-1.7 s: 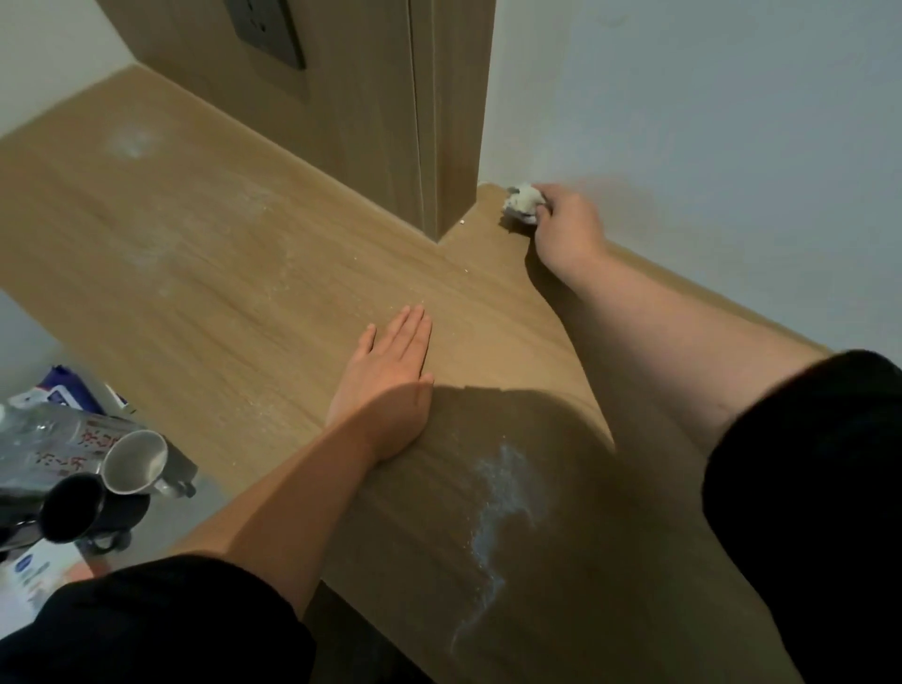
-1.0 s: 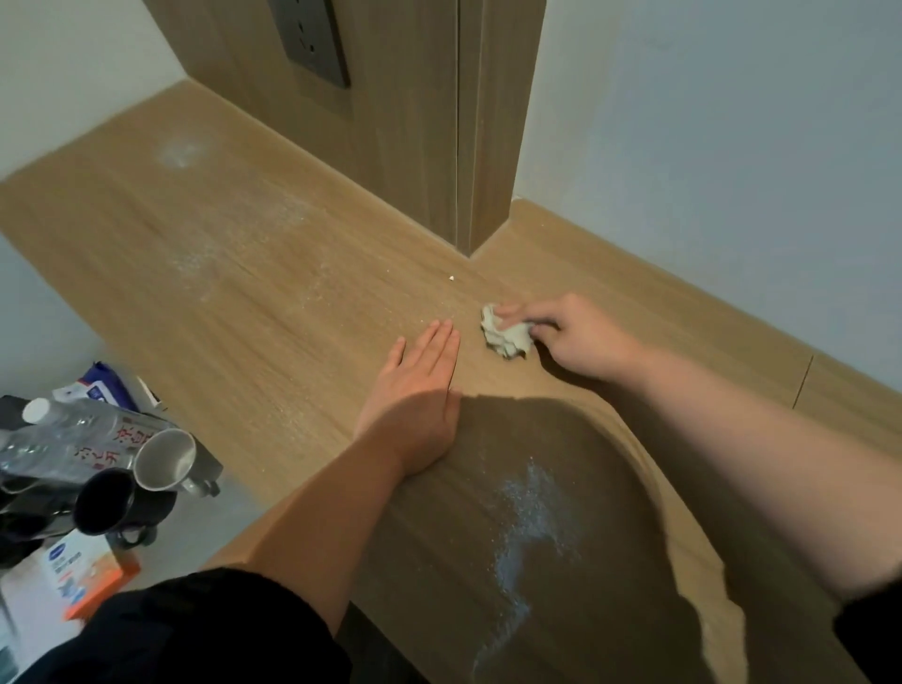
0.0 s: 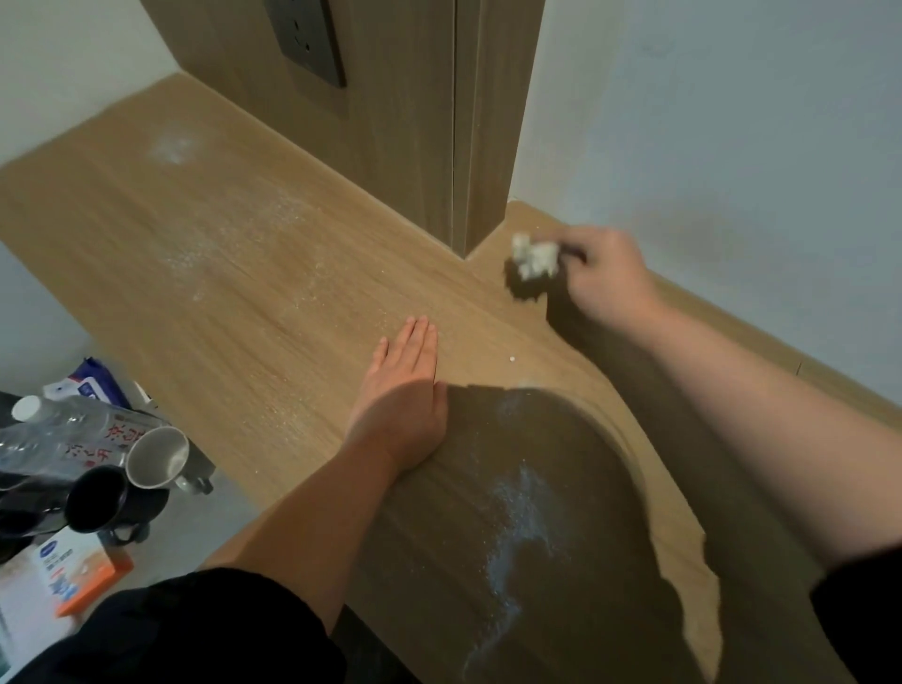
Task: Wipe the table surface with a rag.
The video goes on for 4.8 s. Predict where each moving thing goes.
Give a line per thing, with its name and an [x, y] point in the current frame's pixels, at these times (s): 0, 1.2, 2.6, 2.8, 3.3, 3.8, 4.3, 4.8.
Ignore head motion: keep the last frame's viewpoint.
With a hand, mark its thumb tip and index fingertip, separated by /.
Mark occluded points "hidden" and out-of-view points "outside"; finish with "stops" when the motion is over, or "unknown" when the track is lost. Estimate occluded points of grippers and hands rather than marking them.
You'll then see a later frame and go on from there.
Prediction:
white polka-dot rag: [534, 257] [527, 366] [480, 523] [458, 591] outside outside [598, 483] [436, 451]
left hand: [439, 366]/[429, 312] [441, 370]/[432, 314] [395, 499]/[405, 428] [394, 496]/[405, 426] [394, 496]/[405, 426] [395, 496]/[404, 427] [351, 438]/[349, 372] [346, 431]/[353, 373]
right hand: [563, 253]/[535, 240] [542, 374]/[520, 340] [509, 543]/[482, 495] [486, 607]/[454, 555] outside outside/[438, 643] [608, 512]/[620, 475] [453, 473]/[449, 419]

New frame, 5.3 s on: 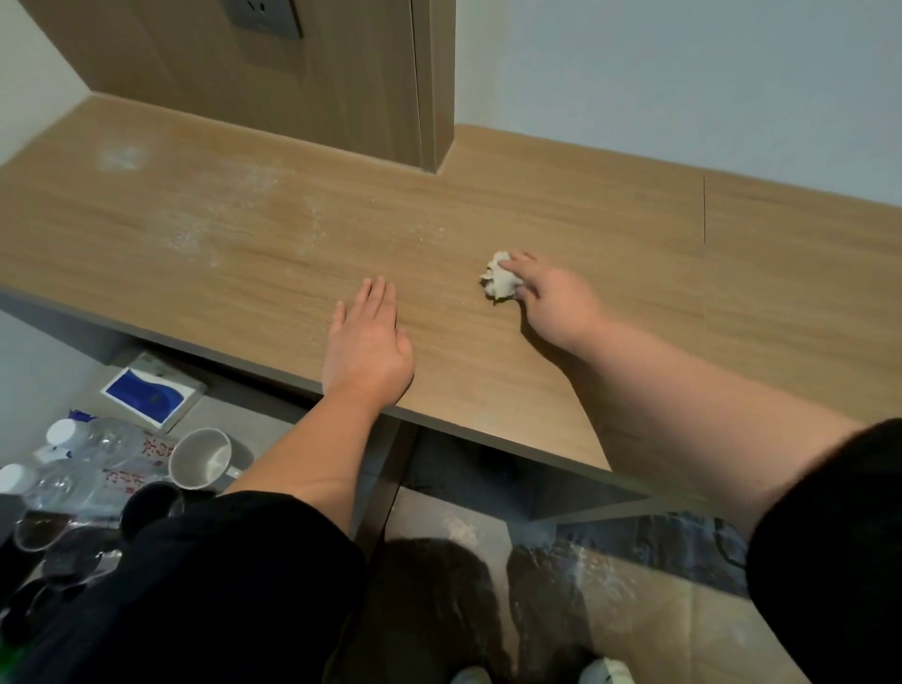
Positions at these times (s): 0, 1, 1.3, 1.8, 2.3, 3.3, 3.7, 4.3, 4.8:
white polka-dot rag: [500, 278] [545, 250] [446, 255] [474, 199] [488, 199] [446, 199] [380, 195] [388, 193] [306, 224]
left hand: [397, 320]/[385, 276] [401, 317]/[387, 273] [399, 317]/[384, 273] [403, 320]/[382, 272] [405, 319]/[377, 264] [262, 287]/[249, 237] stops
right hand: [523, 284]/[506, 258] [555, 272]/[556, 249] [465, 265]/[454, 238] [492, 216]/[478, 201] [506, 212]/[502, 187] [457, 220]/[463, 194] [395, 217]/[395, 191] [405, 203]/[401, 173] [332, 226]/[298, 217]

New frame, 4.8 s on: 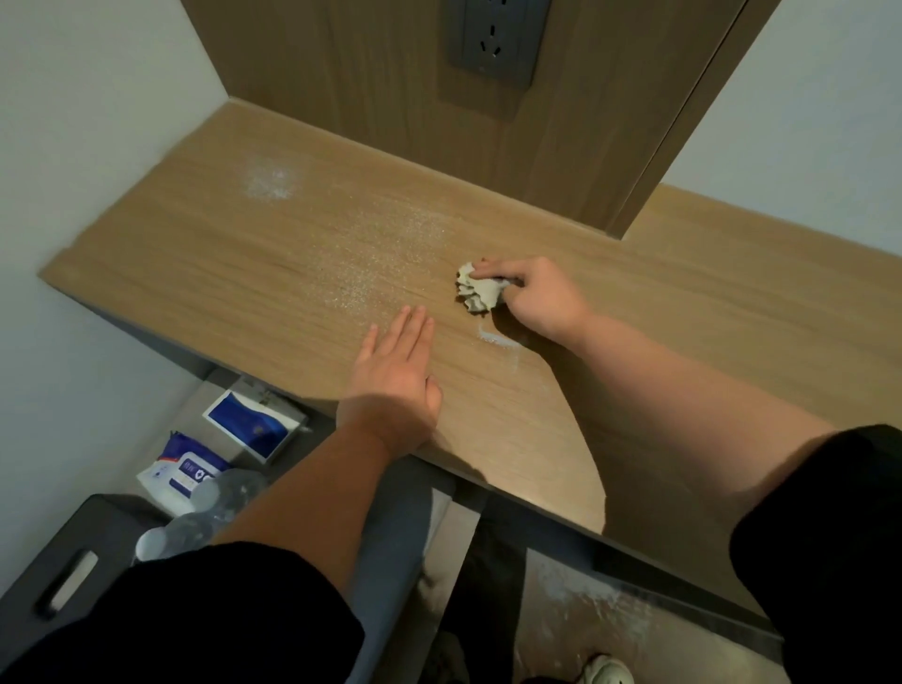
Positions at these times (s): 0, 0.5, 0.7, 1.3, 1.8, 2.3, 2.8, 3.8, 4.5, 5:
white polka-dot rag: [481, 288] [512, 319] [478, 324] [534, 458] [653, 546] [742, 666] [720, 316] [789, 615] [760, 495] [696, 494]
left hand: [434, 366]/[429, 305] [438, 365]/[429, 305] [434, 363]/[427, 305] [475, 373]/[454, 319] [576, 417]/[547, 360] [601, 433]/[572, 374] [592, 430]/[570, 371] stops
right hand: [511, 294]/[471, 277] [539, 317]/[496, 305] [510, 329]/[462, 317] [556, 446]/[520, 465] [685, 536]/[638, 550] [786, 653]/[731, 675] [758, 334]/[719, 303] [826, 594]/[796, 620] [863, 438]/[830, 394] [706, 524]/[686, 464]

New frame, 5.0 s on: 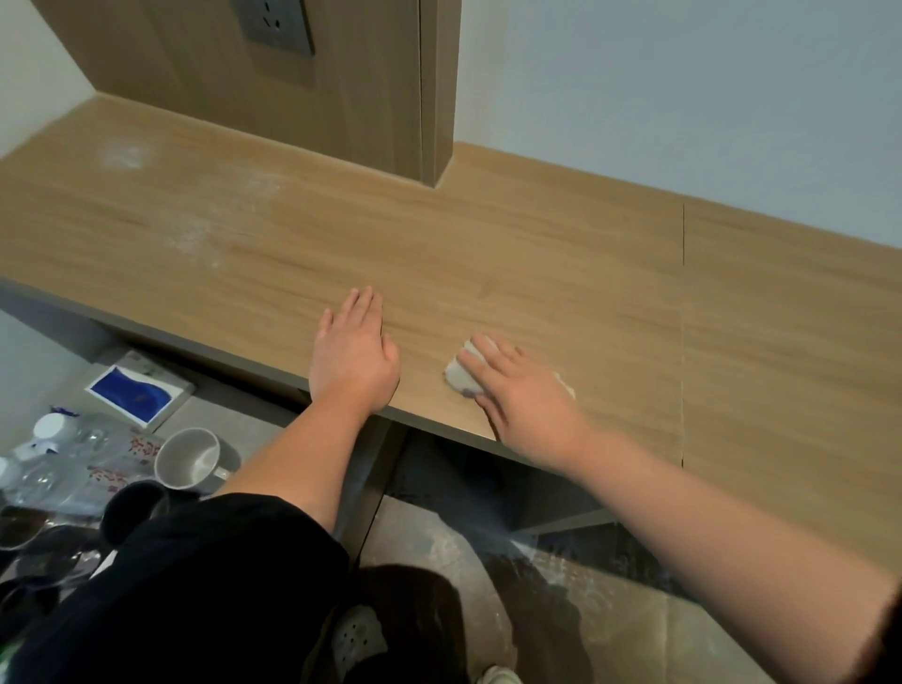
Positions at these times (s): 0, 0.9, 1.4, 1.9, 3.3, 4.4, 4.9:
white polka-dot rag: [471, 369] [445, 453] [486, 398] [597, 345] [646, 380] [637, 326] [548, 241]
left hand: [384, 326]/[371, 284] [380, 328]/[371, 285] [384, 326]/[372, 285] [386, 329]/[373, 286] [540, 372]/[534, 321] [419, 326]/[405, 271] [268, 269]/[251, 227]
right hand: [474, 389]/[462, 346] [470, 469]/[422, 450] [505, 422]/[474, 383] [602, 365]/[609, 331] [666, 411]/[651, 366] [645, 353]/[666, 310] [546, 263]/[561, 239]

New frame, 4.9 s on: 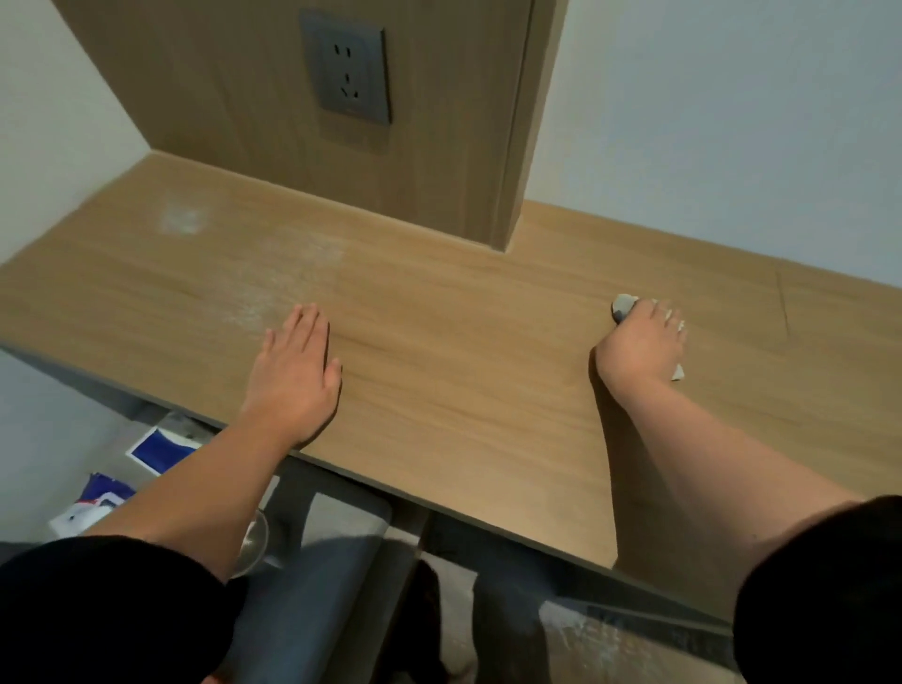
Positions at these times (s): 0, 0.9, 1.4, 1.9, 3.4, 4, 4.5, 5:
white polka-dot rag: [629, 310] [404, 277] [570, 317] [427, 313] [271, 259] [254, 226] [239, 202] [165, 201]
left hand: [335, 349]/[317, 303] [335, 336]/[322, 287] [329, 338]/[322, 291] [329, 337]/[323, 292] [125, 316]/[88, 296] [128, 292]/[80, 272] stops
right hand: [631, 337]/[645, 309] [423, 290]/[404, 259] [577, 349]/[582, 309] [453, 345]/[448, 290] [301, 272]/[276, 238] [278, 229]/[257, 212] [245, 199]/[232, 185] [187, 202]/[160, 194]

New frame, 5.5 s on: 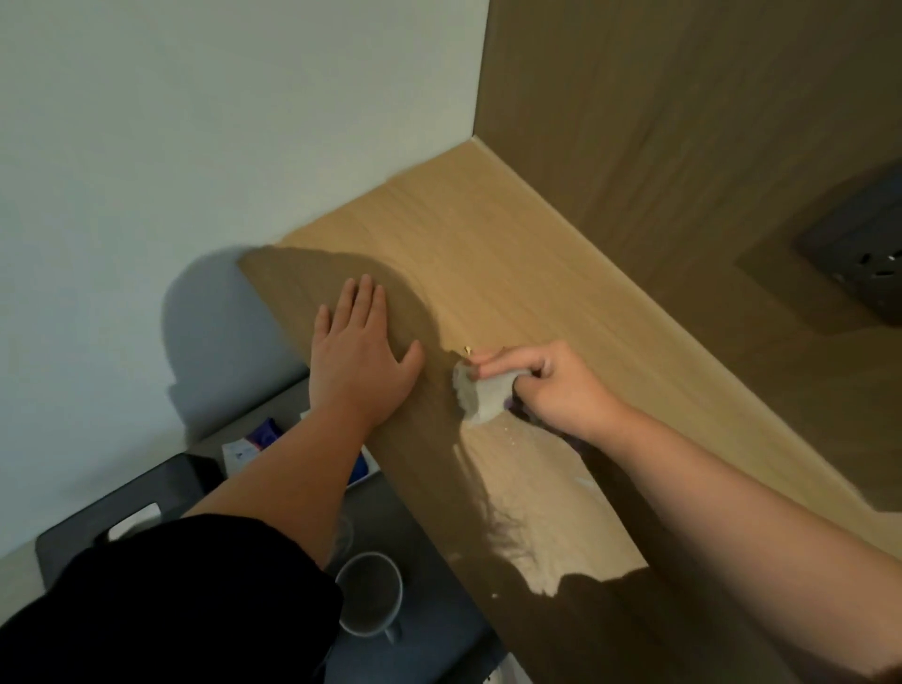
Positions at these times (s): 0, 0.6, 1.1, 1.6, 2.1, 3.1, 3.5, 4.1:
white polka-dot rag: [486, 391] [454, 169] [421, 252] [479, 405] [463, 215] [399, 394] [391, 220] [435, 372]
left hand: [417, 331]/[372, 275] [416, 331]/[376, 274] [392, 329]/[374, 276] [387, 331]/[376, 279] [306, 291]/[288, 253] [323, 287]/[312, 242] [346, 294]/[332, 248] [345, 292]/[329, 246]
right hand: [512, 384]/[468, 372] [469, 184]/[463, 168] [448, 261]/[406, 248] [515, 399]/[464, 407] [494, 234]/[469, 196] [426, 401]/[372, 402] [414, 226]/[376, 203] [463, 379]/[410, 382]

